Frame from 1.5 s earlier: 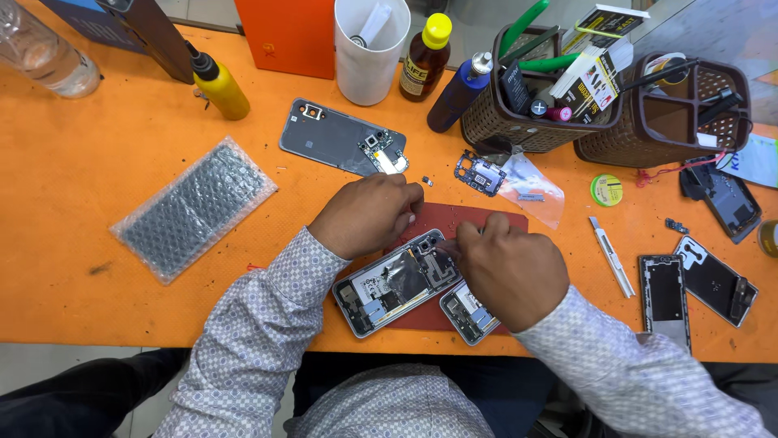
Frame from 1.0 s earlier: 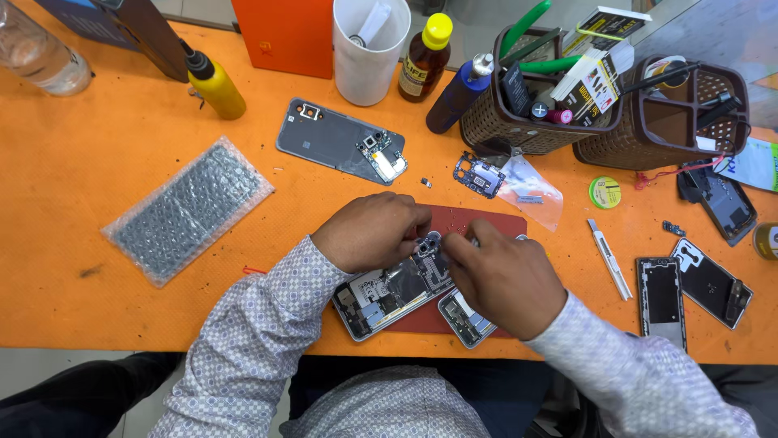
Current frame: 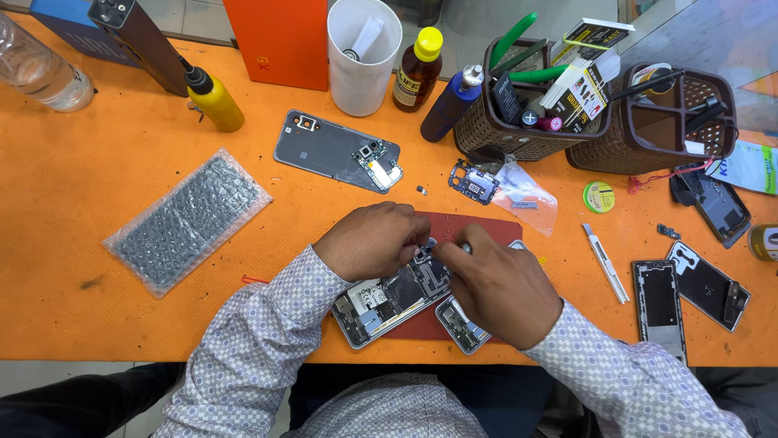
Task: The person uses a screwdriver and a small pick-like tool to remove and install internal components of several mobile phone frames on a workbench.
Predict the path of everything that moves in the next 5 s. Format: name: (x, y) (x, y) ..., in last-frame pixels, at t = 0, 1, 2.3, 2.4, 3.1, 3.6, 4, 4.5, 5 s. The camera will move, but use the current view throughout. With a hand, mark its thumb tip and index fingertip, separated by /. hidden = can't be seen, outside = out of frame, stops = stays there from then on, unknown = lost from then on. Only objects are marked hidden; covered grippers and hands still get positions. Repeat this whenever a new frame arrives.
dark precision screwdriver: (462, 249) (467, 289) (442, 286) (456, 272) (466, 275) (461, 289) (473, 292) (474, 242) (470, 241)
left hand: (413, 251)/(417, 241) (416, 249)/(418, 241) (405, 247)/(408, 238) (406, 248)/(407, 239) (411, 254)/(413, 248) (408, 258)/(412, 251) (406, 265)/(415, 253) (411, 242)/(409, 239) (403, 231)/(399, 233)
right hand: (447, 276)/(443, 251) (449, 290)/(456, 277) (447, 305)/(440, 287) (447, 301)/(448, 281) (453, 306)/(444, 277) (452, 301)/(445, 276) (460, 293)/(457, 279) (465, 249)/(474, 238) (450, 261)/(452, 245)

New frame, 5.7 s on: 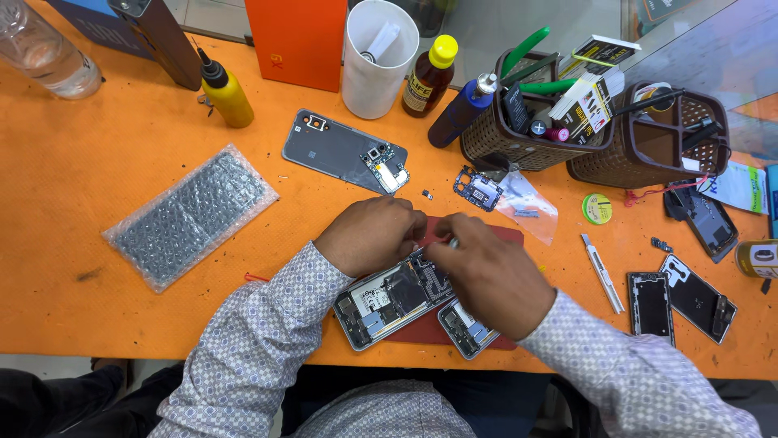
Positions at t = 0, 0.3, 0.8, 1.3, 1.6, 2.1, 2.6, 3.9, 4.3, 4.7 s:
dark precision screwdriver: (451, 243) (464, 236) (470, 237) (469, 242) (461, 246) (466, 269) (469, 262) (435, 242) (426, 245) (437, 251)
left hand: (413, 246)/(414, 235) (415, 249)/(419, 242) (415, 252)/(421, 243) (412, 251)/(421, 243) (416, 253)/(420, 245) (424, 250)/(422, 247) (417, 235)/(414, 224) (405, 224)/(404, 219) stops
right hand: (444, 262)/(449, 245) (447, 259)/(446, 240) (454, 264)/(445, 241) (455, 261)/(455, 250) (466, 259)/(464, 247) (461, 280)/(466, 266) (462, 271)/(468, 257) (431, 269)/(443, 264) (431, 275)/(430, 262) (426, 279)/(425, 260)

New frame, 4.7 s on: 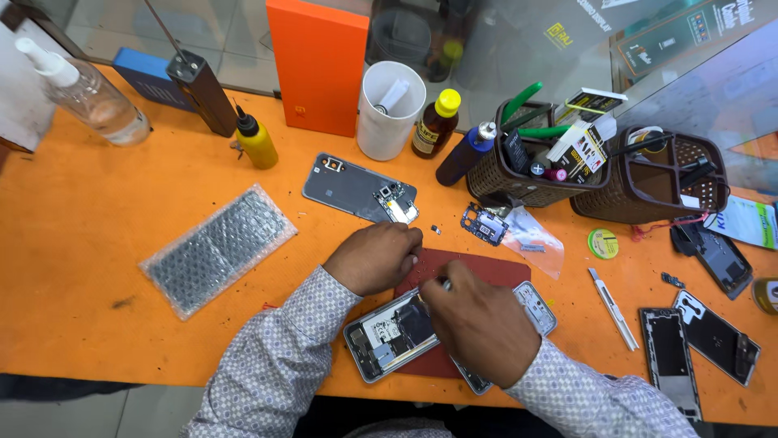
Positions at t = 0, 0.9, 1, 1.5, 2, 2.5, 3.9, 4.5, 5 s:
dark precision screwdriver: (444, 286) (458, 281) (462, 286) (470, 288) (469, 294) (477, 295) (590, 309) (576, 310) (576, 310)
black motherboard cover with foil flap: (416, 318) (416, 318) (416, 318) (416, 318) (416, 318) (416, 318) (416, 318) (434, 306) (442, 308)
left hand: (413, 260)/(409, 254) (407, 302)/(410, 286) (407, 302)/(411, 287) (408, 298)/(417, 284) (412, 297)/(417, 285) (417, 282)/(417, 278) (421, 277)/(420, 271) (416, 290)/(413, 277) (412, 325)/(409, 289)
right hand: (433, 313)/(433, 295) (445, 311)/(435, 284) (445, 311)/(435, 285) (455, 306)/(454, 290) (457, 307)/(458, 290) (471, 305)/(478, 291) (585, 311)/(595, 302) (420, 351)/(437, 328) (441, 333)/(454, 324)

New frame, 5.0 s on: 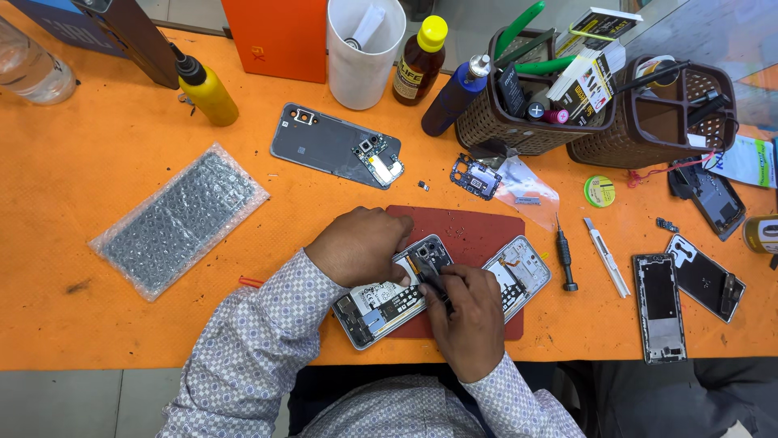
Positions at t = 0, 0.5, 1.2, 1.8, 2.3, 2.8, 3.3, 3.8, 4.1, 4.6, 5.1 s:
dark precision screwdriver: (564, 257) (564, 257) (564, 257) (564, 257) (564, 257) (589, 249) (534, 241) (476, 250) (473, 249) (468, 240) (471, 240)
black motherboard cover with foil flap: (429, 268) (443, 268) (518, 245) (558, 213) (539, 189) stops
left hand: (399, 284)/(393, 247) (404, 288)/(397, 239) (416, 257)/(402, 236) (410, 243)/(400, 231) (415, 231)/(404, 226) (408, 228)/(397, 223) (400, 225)/(391, 221) (403, 260)/(403, 240) (401, 260)/(402, 239) (401, 262)/(402, 237) (405, 250)/(402, 236)
right hand: (429, 290)/(442, 279) (452, 279)/(462, 272) (519, 261)/(520, 253) (564, 225)/(560, 220) (590, 213)/(600, 211) (596, 259)/(605, 249) (524, 242)/(535, 225) (463, 256)/(478, 241) (461, 256)/(475, 242) (459, 255)/(478, 254) (452, 268)/(448, 247)

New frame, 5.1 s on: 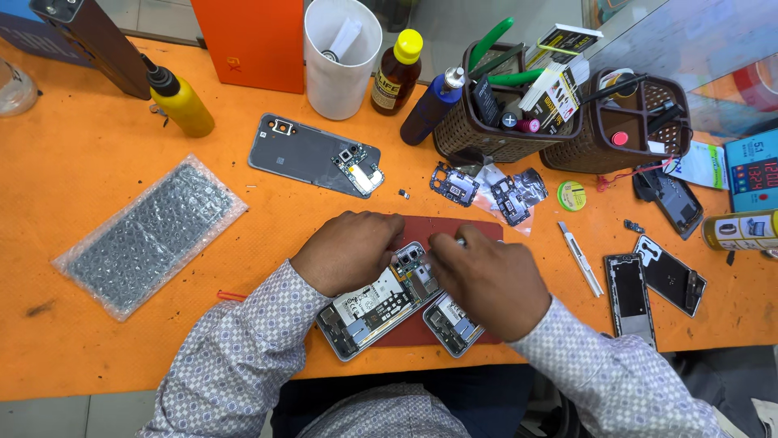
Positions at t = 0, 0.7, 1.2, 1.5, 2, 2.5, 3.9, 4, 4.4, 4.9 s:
dark precision screwdriver: (457, 245) (454, 251) (457, 239) (481, 231) (538, 262) (569, 297) (559, 279) (587, 278) (700, 267) outside
left hand: (392, 257)/(388, 243) (394, 250)/(393, 235) (409, 250)/(400, 242) (407, 244)/(400, 239) (387, 239)/(389, 237) (355, 132)/(379, 124) (335, 134)/(372, 115) (332, 135)/(368, 116) (319, 132)/(358, 105) (351, 131)/(382, 111)
right hand: (439, 273)/(435, 252) (453, 263)/(453, 248) (451, 246)/(458, 234) (498, 231)/(494, 227) (565, 267)/(552, 260) (597, 262)/(582, 251) (565, 246)/(549, 237) (601, 247)/(586, 231) (754, 242)/(723, 202) outside

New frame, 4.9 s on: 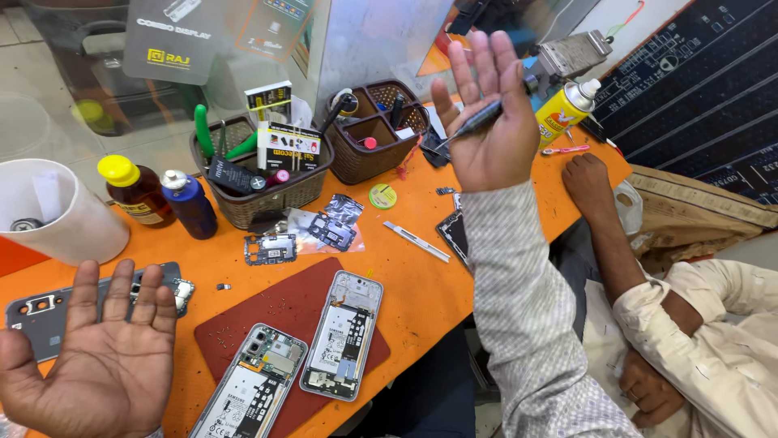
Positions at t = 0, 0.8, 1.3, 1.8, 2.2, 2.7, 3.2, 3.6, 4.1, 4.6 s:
dark precision screwdriver: (478, 120) (285, 340) (270, 351) (270, 342) (268, 340) (271, 344) (307, 314) (355, 291) (287, 365) (305, 353)
left hand: (9, 334)/(100, 261) (10, 345)/(110, 284) (20, 348)/(114, 300) (23, 344)/(112, 302) (25, 343)/(109, 303) (22, 351)/(192, 281) (89, 324)/(156, 297) (159, 318)/(189, 310) (233, 401)/(222, 375) (238, 402)/(230, 370)
right hand: (515, 78)/(493, 45) (278, 359)/(276, 342) (274, 366)/(269, 354) (273, 361)/(269, 348) (274, 359)/(265, 343) (279, 362)/(254, 340) (312, 320)/(303, 306) (360, 265)/(346, 289) (272, 387)/(277, 375) (289, 376)/(280, 377)

